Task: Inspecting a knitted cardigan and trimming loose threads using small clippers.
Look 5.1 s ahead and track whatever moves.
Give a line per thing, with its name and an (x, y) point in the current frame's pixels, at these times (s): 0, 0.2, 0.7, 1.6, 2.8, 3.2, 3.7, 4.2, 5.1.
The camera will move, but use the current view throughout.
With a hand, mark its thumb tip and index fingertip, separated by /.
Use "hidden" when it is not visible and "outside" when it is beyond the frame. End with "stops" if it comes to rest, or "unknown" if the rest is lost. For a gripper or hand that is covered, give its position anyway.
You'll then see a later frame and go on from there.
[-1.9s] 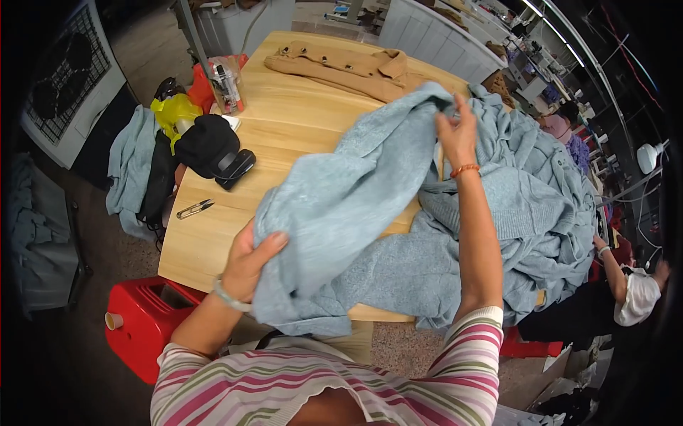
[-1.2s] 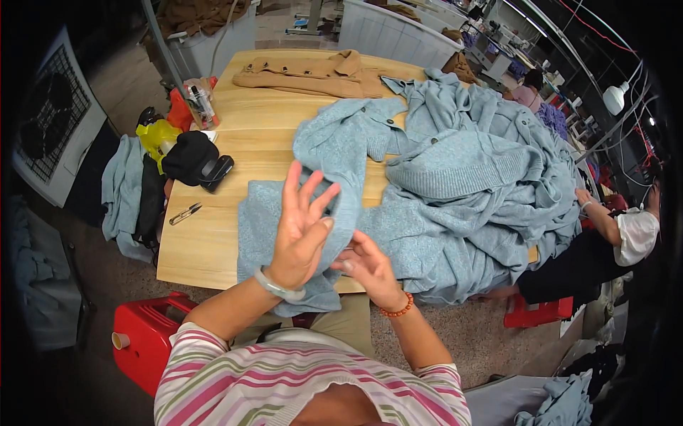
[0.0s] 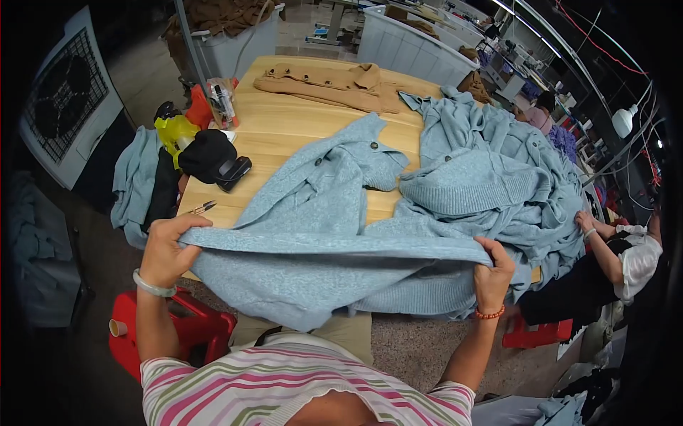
light blue knitted cardigan: (320, 240) (321, 233) (322, 229) (328, 232) (335, 216) (357, 209) (332, 247) (334, 250) (317, 248)
left hand: (197, 240)/(203, 224) (201, 253)/(208, 240) (233, 252)/(232, 241) (236, 250)/(236, 244) (299, 181)/(293, 170) (280, 160)/(280, 157) (271, 257)/(272, 244) (267, 256)/(261, 265) (272, 266)/(270, 254)
right hand: (482, 254)/(481, 239) (481, 246)/(480, 235) (469, 251)/(471, 250) (461, 271)/(469, 261) (396, 153)/(398, 148) (479, 150)/(477, 137) (454, 264)/(455, 252) (497, 245)/(500, 248) (342, 269)/(344, 264)

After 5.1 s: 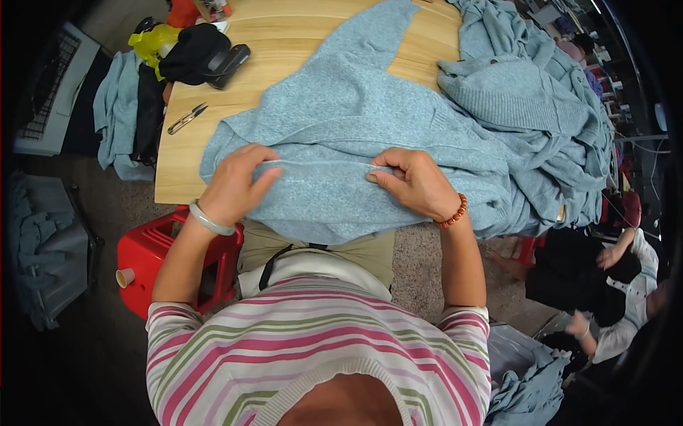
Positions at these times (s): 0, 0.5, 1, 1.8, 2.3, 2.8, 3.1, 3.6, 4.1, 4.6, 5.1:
light blue knitted cardigan: (341, 149) (371, 149) (413, 154) (373, 151) (382, 145) (361, 134) (358, 135) (367, 131) (375, 137) (384, 142) (372, 130)
left hand: (283, 175)/(279, 161) (339, 197)/(337, 195) (333, 222)/(337, 184) (337, 175)/(343, 149) (346, 164)/(345, 159) (351, 175)/(352, 174) (361, 204)/(361, 180) (346, 185)/(349, 180) (343, 181)/(346, 176) (361, 171)/(366, 156) (392, 185)/(393, 171)
right hand: (374, 176)/(376, 170) (400, 196)/(397, 189) (357, 197)/(357, 184) (375, 206)/(373, 194) (361, 215)/(356, 201) (361, 199)/(358, 173) (369, 196)/(368, 174) (371, 197)/(363, 178) (360, 191)/(361, 184) (411, 212)/(412, 205) (406, 201)/(405, 191)

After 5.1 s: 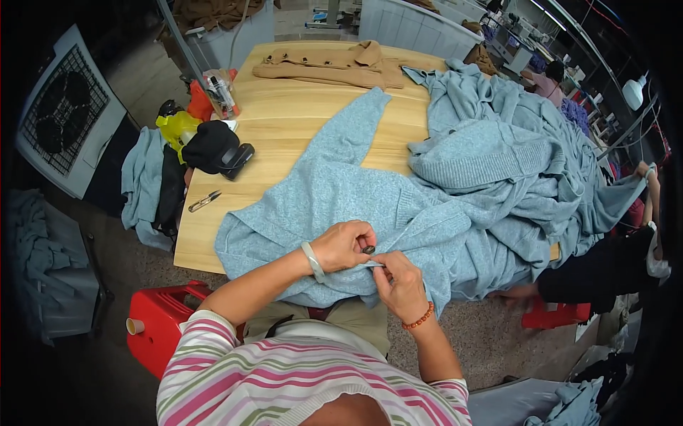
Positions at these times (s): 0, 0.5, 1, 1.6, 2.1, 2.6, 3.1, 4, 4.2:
light blue knitted cardigan: (347, 213) (345, 207) (347, 210) (349, 218) (351, 227) (354, 230) (363, 227) (396, 249) (392, 249)
left hand: (368, 257)/(369, 245) (371, 255)/(372, 251) (375, 261)/(375, 253) (361, 262)/(366, 259) (334, 123)/(303, 82) (403, 130)/(378, 94) (376, 281)/(392, 259) (408, 234)/(404, 225) (422, 236)/(417, 232)
right hand: (380, 268)/(377, 260) (379, 272)/(381, 265) (378, 272)/(382, 251) (383, 269)/(377, 259) (371, 265)/(376, 264) (371, 264)/(375, 262) (381, 270)/(382, 265) (418, 299)/(421, 295) (418, 296)/(421, 289)

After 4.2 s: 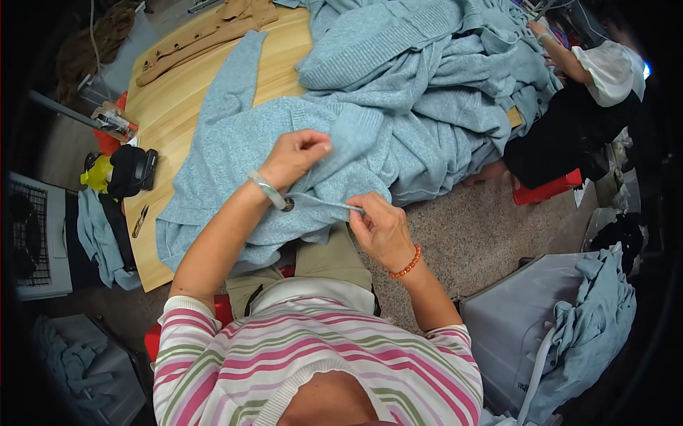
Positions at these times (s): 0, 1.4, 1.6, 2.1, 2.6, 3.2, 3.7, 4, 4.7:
light blue knitted cardigan: (304, 176) (295, 164) (291, 159) (274, 163) (286, 152) (264, 164) (269, 158) (263, 160) (267, 170)
left hand: (331, 148)/(329, 147) (337, 219)/(340, 200) (322, 210)/(334, 196) (316, 200)/(323, 195) (316, 193)/(318, 181) (369, 185)/(362, 185) (362, 191)/(358, 191) (347, 200)/(350, 193) (347, 200)/(349, 195)
right hand: (356, 213)/(355, 205) (343, 217)/(350, 196) (341, 214)/(344, 197) (341, 208)/(337, 200) (372, 218)/(374, 212) (380, 203)/(374, 194) (368, 205)/(371, 181) (368, 208)/(363, 190) (363, 209)/(365, 205)

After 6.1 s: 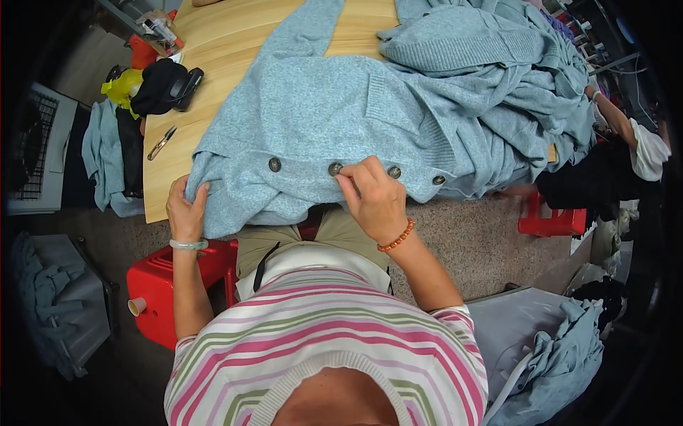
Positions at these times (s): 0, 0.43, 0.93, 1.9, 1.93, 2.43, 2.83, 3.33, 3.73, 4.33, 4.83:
light blue knitted cardigan: (320, 128) (323, 128) (323, 128) (331, 126) (331, 127) (334, 127) stops
small thread clippers: (161, 143) (161, 143) (167, 139) (374, 197) (372, 195) (354, 202) (350, 191) (345, 189) (342, 189) (354, 194) (349, 191)
left hand: (203, 183)/(195, 177) (166, 158)/(153, 144) (161, 152)/(158, 146) (322, 179)/(328, 158) (321, 179)/(328, 159) (326, 177)/(329, 169) (325, 179)/(325, 173) (324, 178)/(324, 172) (324, 177)/(324, 172) (323, 178)/(323, 173) (319, 180)/(319, 177)
right hand: (342, 181)/(348, 175) (353, 197)/(357, 194) (352, 217)/(351, 215) (368, 208)/(375, 181) (365, 208)/(371, 183) (345, 212)/(350, 202) (346, 202)/(348, 201) (343, 198)/(343, 197) (342, 195)/(341, 196) (352, 196)/(343, 198) (347, 187)/(350, 173)

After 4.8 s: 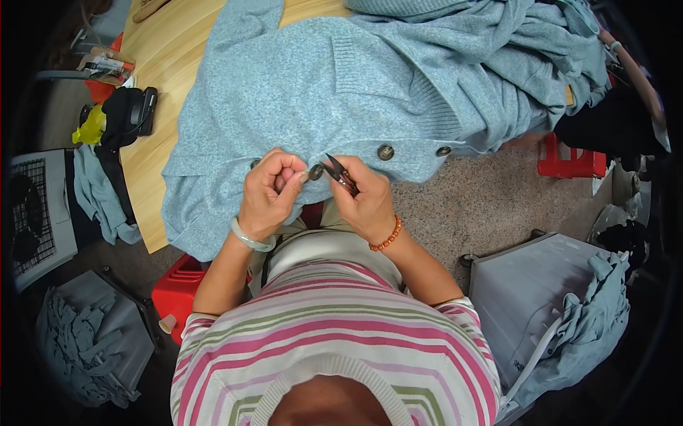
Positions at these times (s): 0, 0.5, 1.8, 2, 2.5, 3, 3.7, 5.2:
light blue knitted cardigan: (304, 109) (302, 116) (297, 116) (307, 108) (314, 223) hidden (595, 330) hidden
small thread clippers: (341, 176) (333, 214) (131, 169) stops
light blue knitted cardigan: hidden hidden hidden hidden hidden (399, 75) (399, 75) (311, 97)
left hand: (302, 175)/(300, 172) (292, 199)/(295, 185) (150, 182)/(128, 175) (199, 217)/(188, 200) (224, 310)/(223, 264) (387, 229)/(405, 214) (365, 231)/(370, 214) (201, 97)/(188, 76)
right hand: (334, 176)/(334, 161) (314, 239)/(313, 198) (271, 225)/(252, 203) (266, 226)/(239, 195) (371, 264)/(408, 198) unknown

